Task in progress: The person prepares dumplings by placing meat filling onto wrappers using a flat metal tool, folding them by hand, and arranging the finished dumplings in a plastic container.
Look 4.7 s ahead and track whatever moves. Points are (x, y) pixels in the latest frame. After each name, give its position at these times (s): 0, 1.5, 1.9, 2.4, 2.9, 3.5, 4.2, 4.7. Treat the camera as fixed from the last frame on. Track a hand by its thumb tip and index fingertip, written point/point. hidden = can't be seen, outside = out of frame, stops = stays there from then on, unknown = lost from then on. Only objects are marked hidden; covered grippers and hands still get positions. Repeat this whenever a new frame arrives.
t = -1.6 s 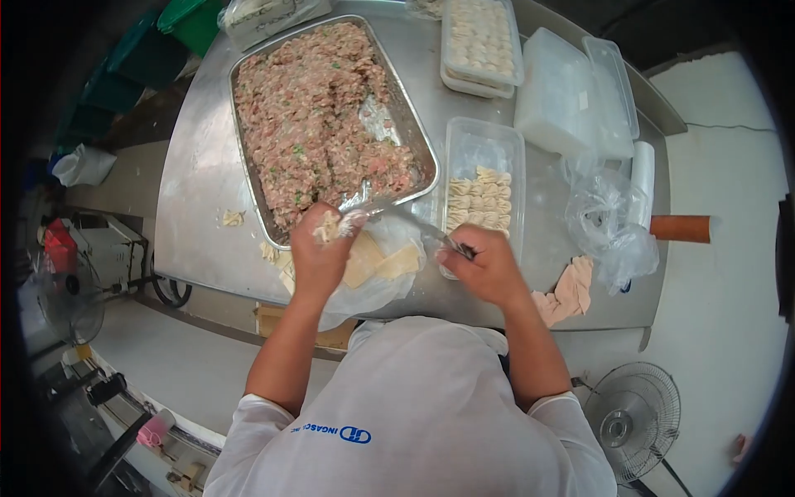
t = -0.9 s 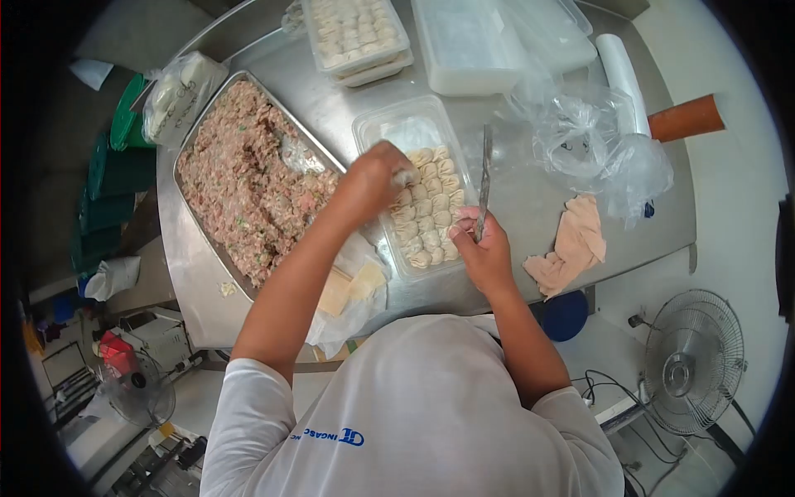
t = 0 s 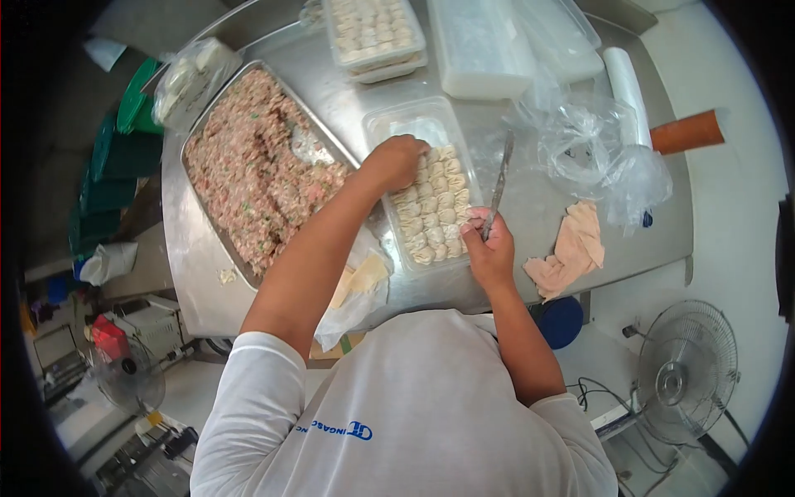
flat metal spreading knife: (499, 186) (307, 220) (297, 230) (296, 234) (289, 275) (257, 296) (358, 245) (463, 180)
dumpling wrapper with filling: hidden hidden (355, 281) (291, 306) (254, 288) (235, 298) (290, 277) (408, 229)
left hand: (407, 162)/(427, 148) (358, 284)/(361, 274) (354, 286)/(357, 277) (264, 298)/(274, 278) (231, 291)/(241, 268) (212, 307)/(219, 282) (309, 258)/(307, 258) (388, 240)/(399, 217)
right hand: (462, 221)/(467, 209) (336, 197)/(335, 199) (317, 218)/(314, 220) (314, 233)/(306, 225) (332, 268)/(308, 263) (299, 287)/(281, 283) (360, 281)/(363, 268) (427, 230)/(422, 221)

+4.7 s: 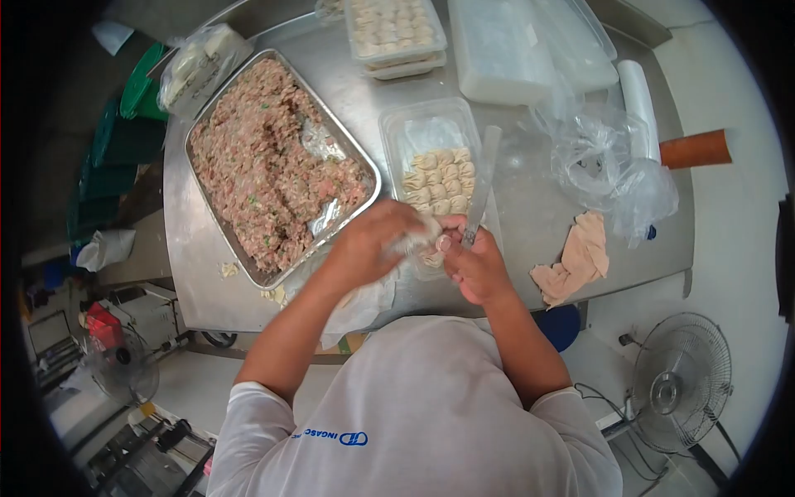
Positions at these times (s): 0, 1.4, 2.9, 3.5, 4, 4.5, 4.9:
flat metal spreading knife: (482, 186) (508, 199) (314, 215) (316, 225) (317, 253) (300, 280) (327, 227)
dumpling wrapper with filling: (425, 232) (459, 156) hidden hidden hidden hidden hidden
dumpling wrapper with filling: hidden hidden hidden (310, 289) (291, 295) (252, 294) (247, 294)
left hand: (403, 242)/(417, 220) (437, 168)/(458, 154) (345, 290)/(342, 278) (320, 284)/(319, 279) (292, 289)/(297, 281) (246, 282)/(259, 258) (235, 286)/(246, 265)
right hand: (443, 235)/(439, 225) (488, 225)/(498, 216) (336, 192)/(335, 197) (347, 232)/(341, 220) (334, 287)/(332, 264) (348, 284)/(330, 275) (367, 215)/(359, 212)

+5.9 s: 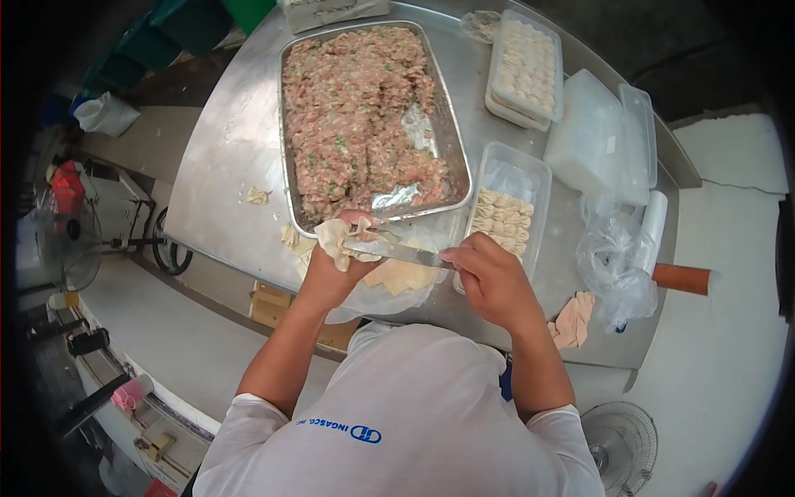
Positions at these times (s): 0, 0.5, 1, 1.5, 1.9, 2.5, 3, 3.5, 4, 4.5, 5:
flat metal spreading knife: (397, 252) (473, 242) (562, 247) (567, 265) (570, 269) (523, 231) (419, 199) (384, 221) (387, 222) (431, 259) (532, 232)
dumpling wrapper with filling: (337, 239) (360, 230) (501, 260) (524, 191) (529, 197) stops
dumpling wrapper with filling: hidden hidden hidden hidden hidden hidden (373, 256) (340, 219) (346, 209) (382, 256) (466, 267)
left hand: (378, 253)/(365, 217) (387, 222)/(381, 217) (506, 254)/(510, 241) (522, 192)/(526, 181) (522, 197)/(528, 187) (408, 279)/(425, 265) (359, 246)/(372, 238) (311, 209)/(329, 196) (326, 188)/(343, 176) (397, 263)/(395, 239) (503, 243)/(509, 246)
right hand: (462, 265)/(447, 252) (487, 277)/(490, 268) (511, 261)/(510, 252) (532, 268)/(535, 258) (529, 270)/(533, 261) (523, 245)/(525, 224) (466, 199)/(464, 201) (429, 235)/(415, 223) (448, 251)/(432, 229) (484, 276)/(471, 257) (485, 267)/(477, 256)

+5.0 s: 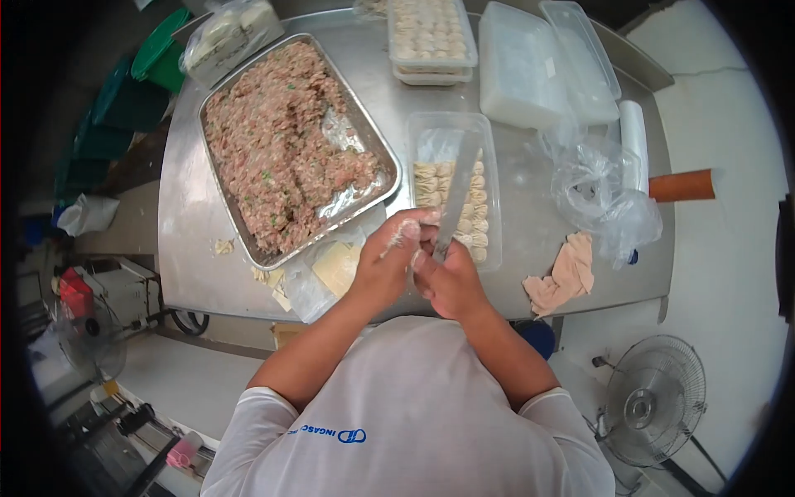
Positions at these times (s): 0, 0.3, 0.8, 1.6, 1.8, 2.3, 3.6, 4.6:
flat metal spreading knife: (456, 196) (528, 200) (526, 210) (387, 193) (366, 177) (331, 204) (311, 249) (493, 189)
dumpling wrapper with filling: (405, 255) (457, 246) (456, 155) stops
dumpling wrapper with filling: hidden hidden hidden hidden hidden (327, 277) (269, 246) (432, 240)
left hand: (418, 221)/(433, 220) (458, 245)/(476, 226) (453, 155)/(462, 142) (362, 284)/(363, 269) (361, 282)/(362, 267) (317, 271)/(320, 265) (236, 245)/(254, 225) (436, 228)/(440, 208)
right hand: (411, 252)/(405, 241) (486, 233)/(477, 221) (494, 235)/(497, 223) (444, 209)/(434, 190) (407, 178)/(410, 182) (369, 190)/(363, 192) (376, 254)/(351, 239) (451, 230)/(442, 224)

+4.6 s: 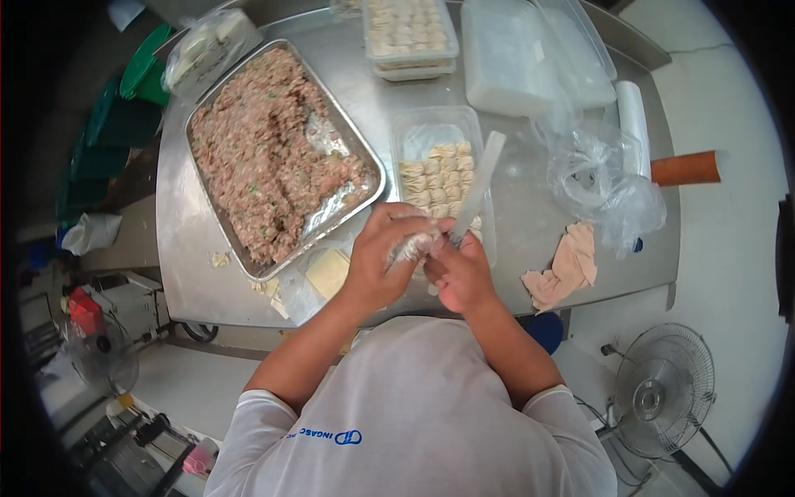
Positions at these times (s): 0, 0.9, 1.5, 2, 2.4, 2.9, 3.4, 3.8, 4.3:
flat metal spreading knife: (477, 189) (521, 205) (357, 212) (321, 219) (282, 245) (297, 250) (292, 254) (287, 261) (317, 269)
dumpling wrapper with filling: (416, 246) (434, 151) stops
dumpling wrapper with filling: hidden hidden (326, 270) (287, 288) (255, 264) (261, 257) (256, 255) (241, 267) (294, 265)
left hand: (417, 234)/(420, 213) (419, 156)/(441, 139) (359, 297)/(360, 280) (240, 296)/(256, 270) (217, 277)/(226, 249) (224, 267)/(234, 234) (239, 271)/(237, 233) (208, 278)/(222, 245) (306, 266)/(282, 247)
right hand: (434, 235)/(426, 228) (482, 235)/(485, 220) (415, 219)/(398, 201) (351, 197)/(342, 199) (324, 236)/(304, 232) (349, 249)/(326, 241) (349, 260)/(327, 246) (345, 264)/(319, 253) (376, 278)/(351, 264)

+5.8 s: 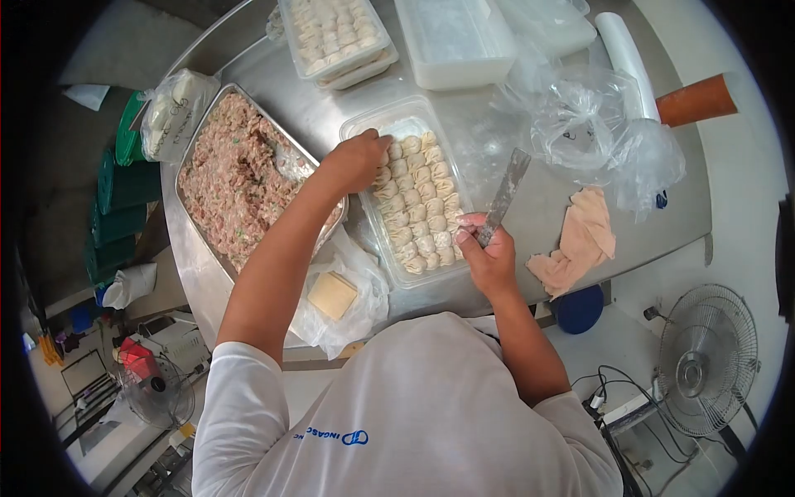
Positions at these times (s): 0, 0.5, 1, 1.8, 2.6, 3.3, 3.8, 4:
flat metal spreading knife: (503, 196) (489, 194) (299, 226) (281, 262) (322, 262) (307, 277) stops
left hand: (370, 163)/(386, 137) (344, 187)/(356, 165) (342, 304)/(337, 289) (338, 303)/(329, 290) (339, 303)/(330, 295) (319, 310)/(310, 304) stops
right hand: (458, 231)/(459, 218) (450, 232)/(451, 217) (335, 217)/(325, 208) (294, 250)/(296, 250) (338, 285)/(335, 266) (319, 306)/(317, 282) stops

